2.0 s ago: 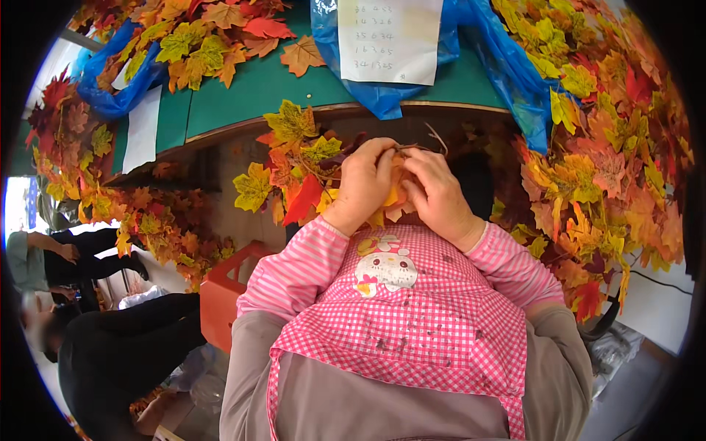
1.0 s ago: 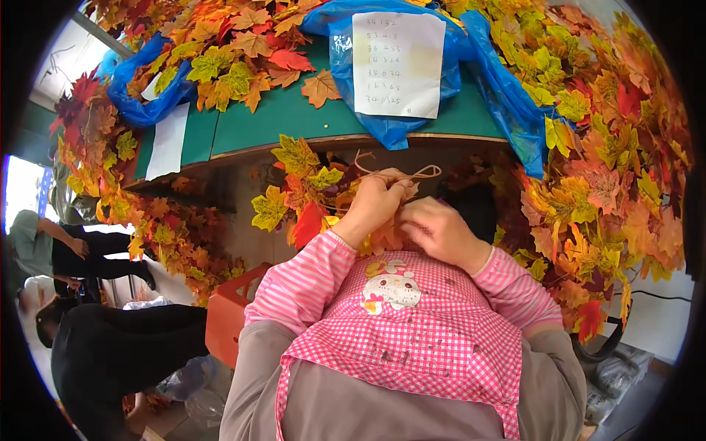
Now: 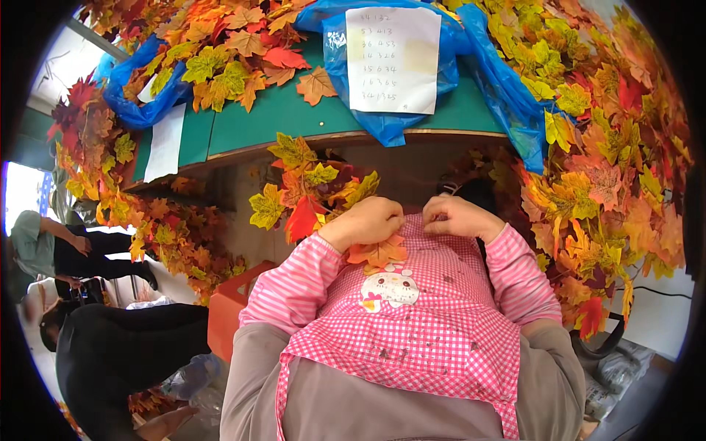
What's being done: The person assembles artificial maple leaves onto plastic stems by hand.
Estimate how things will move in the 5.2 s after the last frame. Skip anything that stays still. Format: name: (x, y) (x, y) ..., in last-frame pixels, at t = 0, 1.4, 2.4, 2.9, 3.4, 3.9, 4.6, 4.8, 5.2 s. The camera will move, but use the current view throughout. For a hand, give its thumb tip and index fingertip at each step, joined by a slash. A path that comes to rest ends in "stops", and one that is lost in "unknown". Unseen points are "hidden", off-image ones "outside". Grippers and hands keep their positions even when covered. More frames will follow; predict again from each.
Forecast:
plastic stem with maple leaves: (320, 196) (327, 199) (332, 207) (334, 210) (333, 206) (329, 211) (332, 202) (337, 199) (339, 203)
left hand: (400, 222)/(398, 223) (406, 201)/(411, 210) (410, 200)/(415, 206) (408, 199)/(414, 206) (408, 202)/(414, 206) (401, 200)/(406, 206) (415, 197)/(416, 194) (409, 185)/(413, 185) (414, 187)/(418, 185)
right hand: (428, 225)/(428, 221) (424, 164)/(417, 159) outside outside outside outside (428, 199)/(428, 193) (436, 189)/(433, 183) (440, 188)/(436, 181)

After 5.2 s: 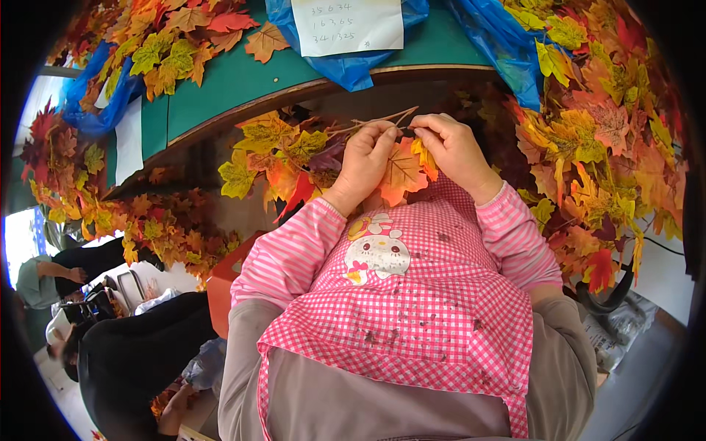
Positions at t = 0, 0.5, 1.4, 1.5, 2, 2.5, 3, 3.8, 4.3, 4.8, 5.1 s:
plastic stem with maple leaves: (311, 160) (310, 159) (302, 159) (304, 158) (302, 162) (301, 161) (310, 164) (295, 160) stops
yellow maple leaf with orange tips: (425, 158) (419, 160) (424, 155) (424, 154) (430, 188) (424, 195) (419, 187) (410, 192) (400, 182) (409, 181) (406, 183)
yellow-green maple leaf: hidden hidden hidden hidden hidden hidden (572, 28) (549, 7) (420, 141) stops
left hand: (392, 131)/(398, 129) (394, 136)/(398, 138) (394, 142)/(396, 145) (395, 145)/(395, 143) (416, 146)/(417, 140) (409, 160)/(408, 153) (402, 148)/(401, 143) (396, 155)/(395, 152) (385, 143)/(383, 142) stops
right hand: (423, 130)/(417, 122) (414, 133)/(411, 128) (417, 127)/(419, 119) (420, 125)/(421, 121) (429, 135)/(429, 132) (423, 145)/(417, 148) (537, 43)/(541, 45) (555, 30)/(562, 34) (408, 114)/(403, 108) (404, 128)/(398, 125) (404, 126)/(397, 123)

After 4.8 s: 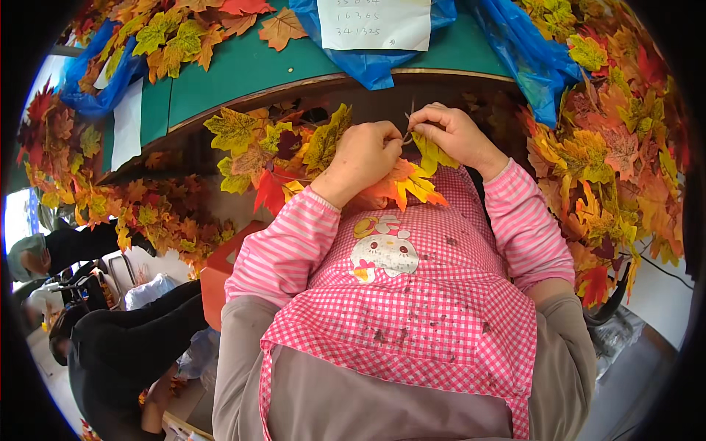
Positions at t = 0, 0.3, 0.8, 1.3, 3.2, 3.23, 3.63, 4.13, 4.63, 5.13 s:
plastic stem with maple leaves: (300, 157) (299, 157) (300, 157) (301, 158) (317, 154) (315, 151) (313, 147) (309, 150) (312, 149) (314, 154)
yellow-green maple leaf: (434, 151) (432, 150) (434, 151) (423, 157) (402, 117) (391, 114) (417, 177) (421, 176) (417, 175) (414, 177)
left hand: (398, 142)/(396, 137) (397, 142)/(395, 138) (398, 143)/(395, 139) (397, 147)/(394, 144) (465, 174)/(468, 159) (458, 160)/(457, 143) (425, 149)/(420, 140) (414, 144)/(413, 140) (410, 139)/(407, 136) (410, 149)/(408, 146)
right hand: (418, 130)/(412, 127) (419, 128)/(412, 124) (419, 130)/(414, 126) (414, 139)/(410, 135) (447, 125)/(443, 129) (449, 126)/(445, 128) (444, 128)/(441, 130) (435, 126)/(431, 129) (420, 143)/(417, 144) (541, 11)/(541, 12)

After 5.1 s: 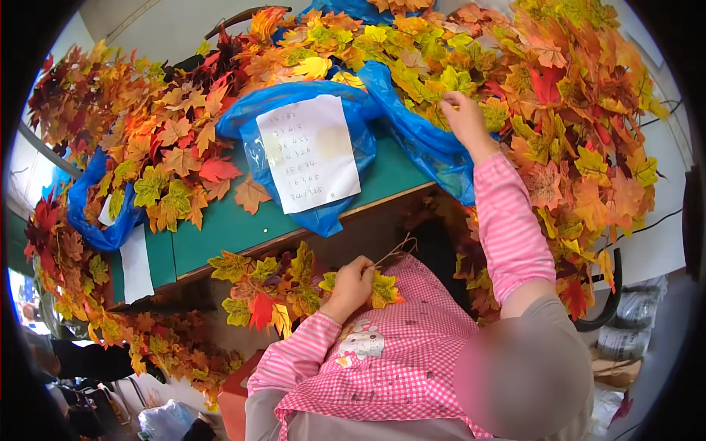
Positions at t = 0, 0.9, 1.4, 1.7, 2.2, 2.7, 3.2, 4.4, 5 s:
yellow-green maple leaf: (382, 290) (381, 289) (380, 286) (379, 286) (380, 286) (378, 288) (378, 290) (377, 272) (379, 275)
yellow maple leaf with orange tips: hidden hidden hidden hidden hidden (377, 46) (418, 230) (400, 242) (395, 244)
left hand: (372, 268)/(370, 266) (375, 276)/(375, 275) (375, 275)/(374, 275) (373, 276)/(373, 276) (373, 275)/(373, 275) (373, 276)/(372, 276) (372, 278)/(371, 276) (359, 249)/(359, 248) (363, 254)/(363, 252)
right hand: (439, 101)/(440, 100) (427, 85)/(428, 83) (322, 69)/(321, 70) (337, 50)/(334, 48) (342, 70)/(350, 69) (370, 21)/(370, 24) (400, 196)/(402, 193) (387, 242)/(383, 238) (382, 244)/(380, 239)

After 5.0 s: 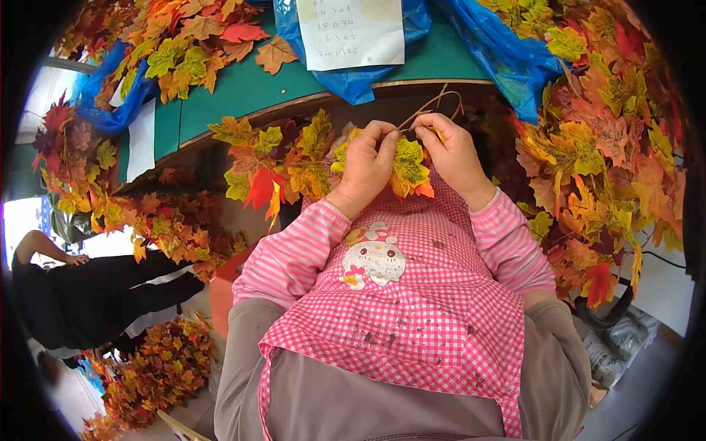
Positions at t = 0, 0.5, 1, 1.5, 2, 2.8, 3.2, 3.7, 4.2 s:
plastic stem with maple leaves: (314, 161) (313, 160) (313, 162) (320, 160) (329, 161) (340, 141) (340, 140) (331, 151) (342, 163)
yellow maple leaf with orange tips: (435, 135) (432, 141) (430, 145) (437, 170) (437, 164) hidden hidden hidden hidden
left hand: (396, 136)/(396, 135) (397, 139)/(397, 137) (402, 144)/(400, 141) (366, 123)/(369, 109) (354, 134)/(350, 123) (326, 110)/(352, 119) (307, 124)/(339, 134) (385, 170)/(393, 175) (372, 137)/(362, 115)
right hand: (421, 129)/(418, 124) (418, 135)/(413, 130) (412, 140)/(407, 138) (431, 124)/(422, 126) (441, 121)/(433, 123) (460, 123)/(441, 116) (462, 119)/(445, 112) (439, 125)/(428, 124) (462, 122)/(448, 121)

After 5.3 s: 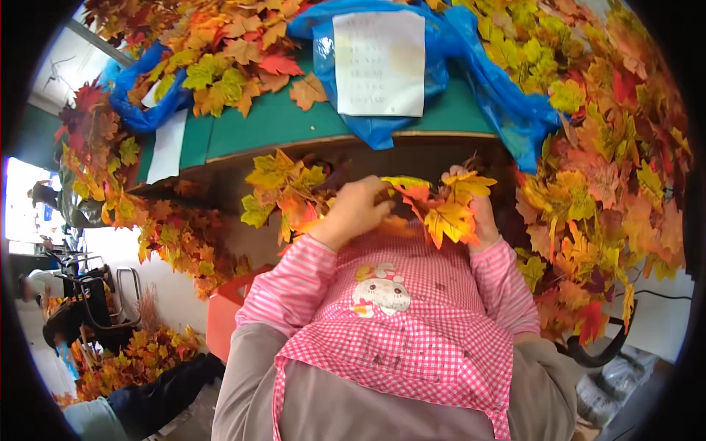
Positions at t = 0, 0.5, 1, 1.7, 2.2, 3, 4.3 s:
plastic stem with maple leaves: (359, 201) (355, 202) (371, 192) (357, 192) (359, 194) (342, 199) (324, 198)
left hand: (393, 204)/(392, 190) (396, 199)/(400, 187) (375, 174)/(380, 169) (381, 183)/(384, 178) (382, 194)/(383, 184) (396, 192)/(407, 162) (421, 198)/(422, 203)
right hand: (466, 169)/(458, 175) (473, 173)/(462, 171) (466, 173)/(448, 167) (464, 170)/(444, 166) (461, 165)/(443, 160) (429, 184)/(418, 184) (279, 66)/(282, 56)

